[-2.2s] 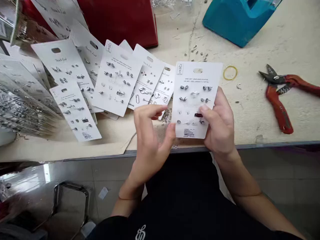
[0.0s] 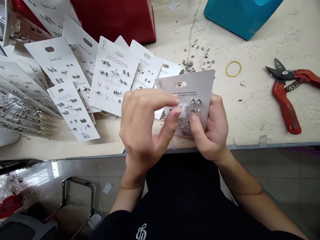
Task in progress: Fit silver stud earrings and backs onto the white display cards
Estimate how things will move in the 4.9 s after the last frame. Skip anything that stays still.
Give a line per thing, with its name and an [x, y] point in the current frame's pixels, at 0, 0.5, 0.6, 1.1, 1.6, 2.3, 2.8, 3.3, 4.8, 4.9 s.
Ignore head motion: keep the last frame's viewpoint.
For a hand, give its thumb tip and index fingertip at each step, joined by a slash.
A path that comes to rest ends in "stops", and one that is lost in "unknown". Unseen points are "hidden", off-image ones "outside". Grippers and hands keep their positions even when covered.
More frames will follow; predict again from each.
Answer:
white earring display card: [186, 103] [184, 107] [183, 107] [182, 108] [180, 110] [176, 118] [180, 119] [180, 114] [193, 111] [193, 112]
small piece of clear tape: [182, 109] hidden hidden hidden hidden hidden hidden hidden [187, 122] [186, 121]
left hand: [181, 110]/[190, 102] [176, 104]/[183, 102] [176, 100]/[176, 99] [174, 98]/[172, 98] [194, 114]/[167, 97] [174, 107]/[182, 103] [175, 108]/[185, 102] [176, 104]/[174, 91] [179, 120]/[180, 123] [179, 123]/[183, 124]
right hand: [192, 118]/[189, 98] [191, 119]/[185, 100] [190, 120]/[183, 102] [189, 119]/[183, 101] [187, 120]/[180, 102] [175, 126]/[171, 106] [177, 122]/[174, 112] [179, 122]/[176, 106] [184, 123]/[183, 104] [184, 124]/[183, 104]

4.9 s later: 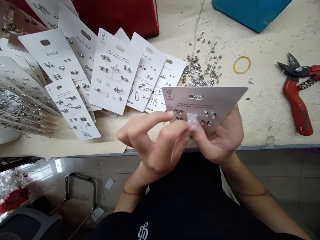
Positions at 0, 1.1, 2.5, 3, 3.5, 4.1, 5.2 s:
white earring display card: [199, 111] [203, 112] [202, 111] [201, 105] [197, 104] [185, 109] [183, 111]
small piece of clear tape: [193, 121] [195, 123] [193, 121] [198, 122] [193, 116] [184, 113] hidden
left hand: [184, 123]/[189, 124] [193, 119]/[194, 127] [191, 127]/[188, 126] [195, 122]/[192, 122] [191, 119]/[190, 116] [182, 115]/[190, 120] [178, 111]/[180, 107]
right hand: [189, 124]/[189, 102] [191, 126]/[204, 98] [192, 124]/[198, 105] [197, 119]/[201, 105] [197, 116]/[197, 101] [191, 118]/[186, 104] [188, 118]/[183, 106]

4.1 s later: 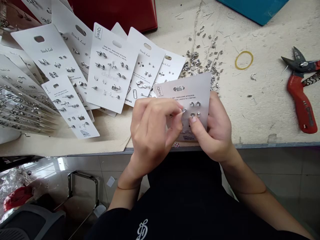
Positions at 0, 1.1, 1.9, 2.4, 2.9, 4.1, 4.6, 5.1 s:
white earring display card: [184, 107] [181, 109] [187, 105] [195, 103] [186, 119] [200, 104] [209, 102] [193, 116]
left hand: [181, 113]/[189, 118] [176, 109]/[179, 105] unknown
right hand: [191, 116]/[185, 102] [187, 116]/[182, 104] [192, 112]/[191, 87] [186, 127]/[198, 83] [183, 149]/[192, 107] [200, 132]/[218, 86] [193, 138]/[202, 101] [189, 149]/[221, 114]

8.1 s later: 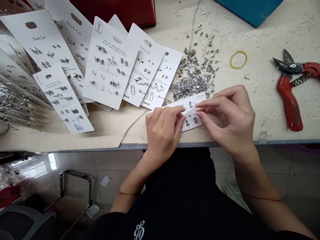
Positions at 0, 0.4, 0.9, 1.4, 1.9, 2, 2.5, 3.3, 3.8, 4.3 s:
left hand: [184, 114]/[185, 111] [184, 114]/[187, 112] [184, 114]/[183, 113] [184, 112]/[183, 114] [184, 110]/[182, 114] [184, 111]/[182, 114] [179, 112]/[184, 115] [175, 115]/[179, 115] [175, 125]/[187, 115] [175, 125]/[184, 116]
right hand: [199, 112]/[196, 108] [199, 113]/[198, 109] [200, 112]/[199, 113] [196, 110]/[200, 114] [195, 110]/[203, 115] [195, 109]/[202, 114] [194, 108]/[202, 114] [205, 104]/[201, 105] [202, 122]/[193, 114] [200, 123]/[189, 114]

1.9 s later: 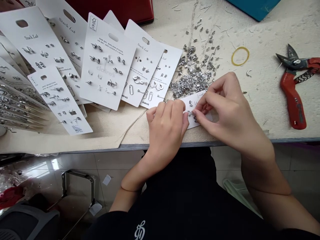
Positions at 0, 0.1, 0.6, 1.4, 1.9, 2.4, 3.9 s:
left hand: [184, 110]/[183, 114] [184, 110]/[182, 113] [179, 111]/[184, 114] [175, 115]/[179, 115] [175, 125]/[187, 115] [175, 125]/[185, 115] [173, 127]/[184, 115]
right hand: [196, 109]/[203, 114] [195, 109]/[203, 114] [194, 108]/[203, 113] [206, 103]/[201, 105] [203, 121]/[193, 113] [201, 122]/[189, 114] [201, 118]/[194, 110]

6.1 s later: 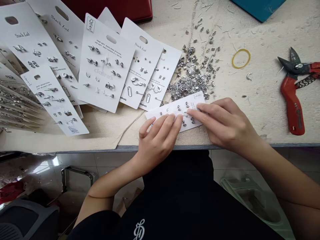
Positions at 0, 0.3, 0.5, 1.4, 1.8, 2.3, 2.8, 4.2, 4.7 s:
right hand: [201, 118]/[189, 111] [201, 118]/[190, 111] [200, 119]/[190, 112] [205, 116]/[190, 114] [209, 117]/[190, 116] [208, 116]/[189, 114] [209, 119]/[190, 115] [215, 120]/[223, 125] [202, 132]/[211, 139]

